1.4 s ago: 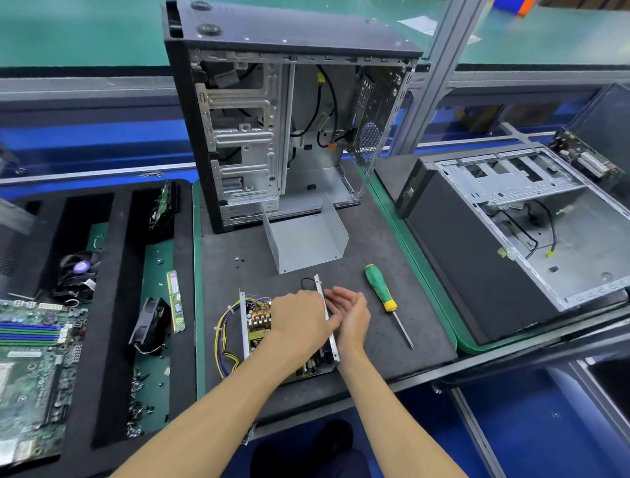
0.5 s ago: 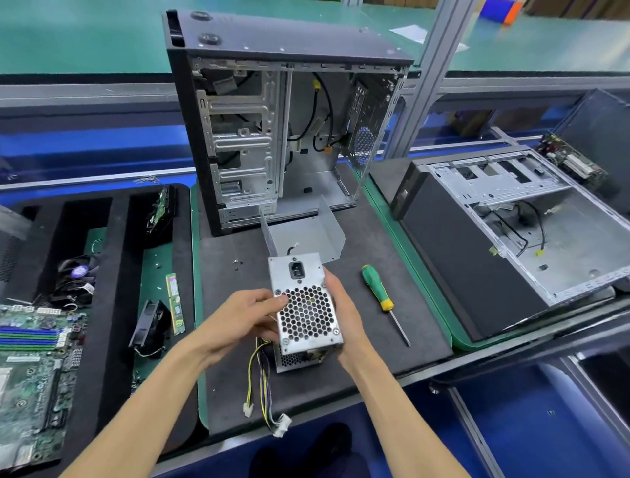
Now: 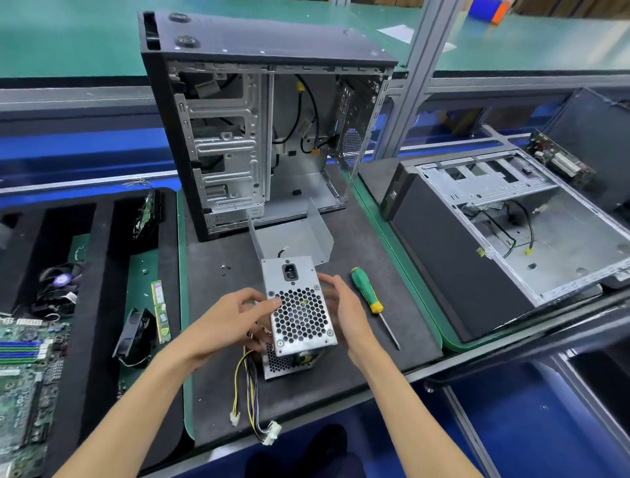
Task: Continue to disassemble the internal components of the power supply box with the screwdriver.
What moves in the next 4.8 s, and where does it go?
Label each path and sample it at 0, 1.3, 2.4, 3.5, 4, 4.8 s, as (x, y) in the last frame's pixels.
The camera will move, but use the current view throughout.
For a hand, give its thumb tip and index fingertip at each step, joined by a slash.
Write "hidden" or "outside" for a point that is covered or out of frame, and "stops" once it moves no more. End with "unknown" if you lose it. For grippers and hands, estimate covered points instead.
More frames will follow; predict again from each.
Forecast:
green and yellow screwdriver: (374, 306) (334, 241) (266, 257) (243, 260) (270, 265) (255, 273)
left hand: (281, 299)/(275, 305) (265, 299)/(261, 292) (267, 298)/(258, 281) stops
right hand: (330, 277)/(311, 275) (351, 228)/(344, 227) (260, 258)/(274, 245) (221, 256)/(264, 241) (274, 242)/(289, 251) (257, 261)/(286, 262)

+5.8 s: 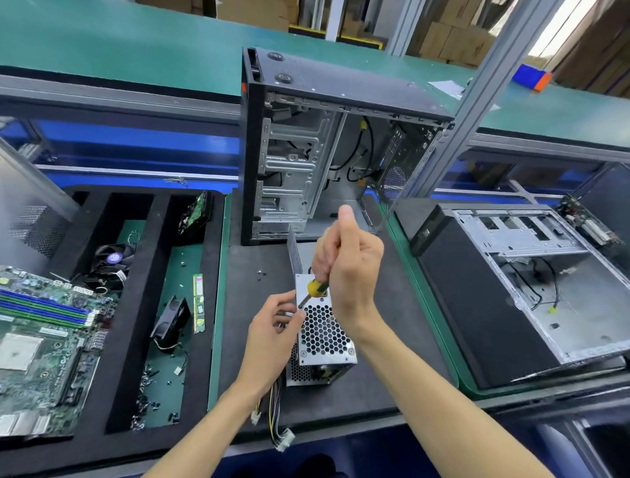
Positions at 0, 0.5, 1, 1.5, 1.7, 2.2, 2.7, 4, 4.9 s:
green and yellow screwdriver: (319, 285) (298, 265) (313, 269) (306, 273) (310, 272) (315, 273) (321, 273) (313, 269) (314, 272)
right hand: (334, 213)/(332, 272) (289, 226)/(299, 235) (318, 219)/(305, 245) (310, 223)/(292, 246) (303, 229)/(305, 238) (310, 229)/(317, 236) (323, 225)/(322, 231) (319, 221)/(309, 231) (333, 221)/(305, 228)

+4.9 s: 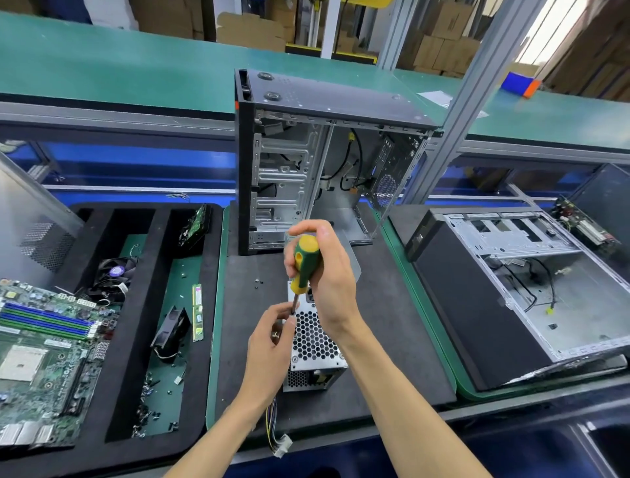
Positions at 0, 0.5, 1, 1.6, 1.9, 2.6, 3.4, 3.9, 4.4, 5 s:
right hand: (317, 226)/(291, 234) (318, 223)/(298, 229) (310, 229)/(283, 237) (295, 226)/(289, 233) (294, 233)/(280, 244) (320, 225)/(302, 224) (309, 228)/(297, 233) (306, 228)/(289, 234) (305, 226)/(291, 234) (323, 224)/(292, 229)

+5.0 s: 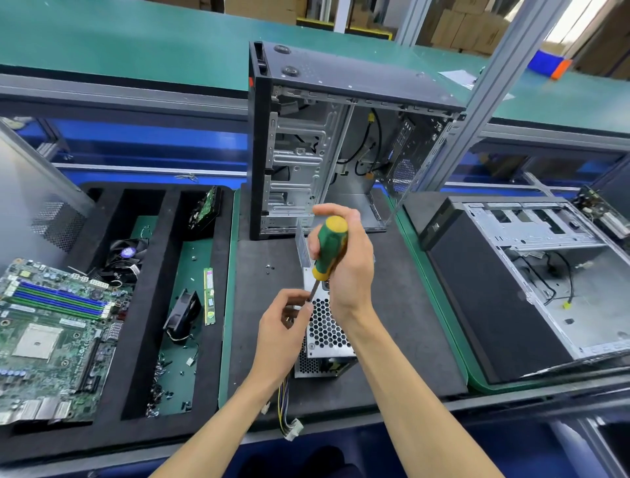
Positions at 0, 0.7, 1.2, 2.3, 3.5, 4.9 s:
green and yellow screwdriver: (323, 263) (332, 268) (343, 268) (375, 261) (336, 248) (430, 275)
left hand: (309, 303)/(312, 296) (311, 300)/(316, 291) (312, 302)/(317, 297) (322, 290)/(316, 294) (261, 285)/(268, 280) (388, 363)/(365, 304)
right hand: (345, 211)/(312, 215) (359, 203)/(329, 232) (378, 212)/(345, 233) (414, 221)/(393, 230) (374, 223)/(361, 222) (469, 230)/(449, 247)

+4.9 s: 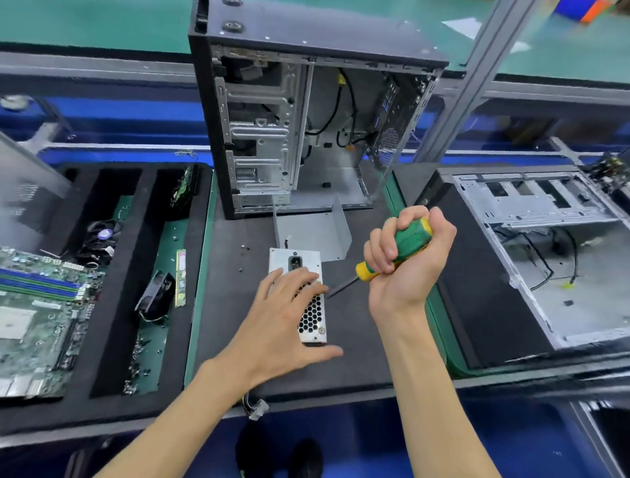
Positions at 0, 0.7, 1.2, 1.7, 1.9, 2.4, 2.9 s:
green and yellow screwdriver: (379, 262) (374, 302) (368, 308) (333, 302) (339, 310) (338, 315) (330, 316)
left hand: (341, 352)/(325, 290) (332, 338)/(318, 289) (331, 337)/(318, 289) (332, 337)/(320, 292) (333, 338)/(319, 300) (329, 338)/(319, 297) (327, 334)/(315, 295)
right hand: (424, 210)/(399, 231) (400, 251)/(381, 277) (394, 255)/(375, 281) (340, 236)/(321, 267) (340, 244)/(327, 284) (333, 255)/(337, 271) (325, 266)/(321, 301)

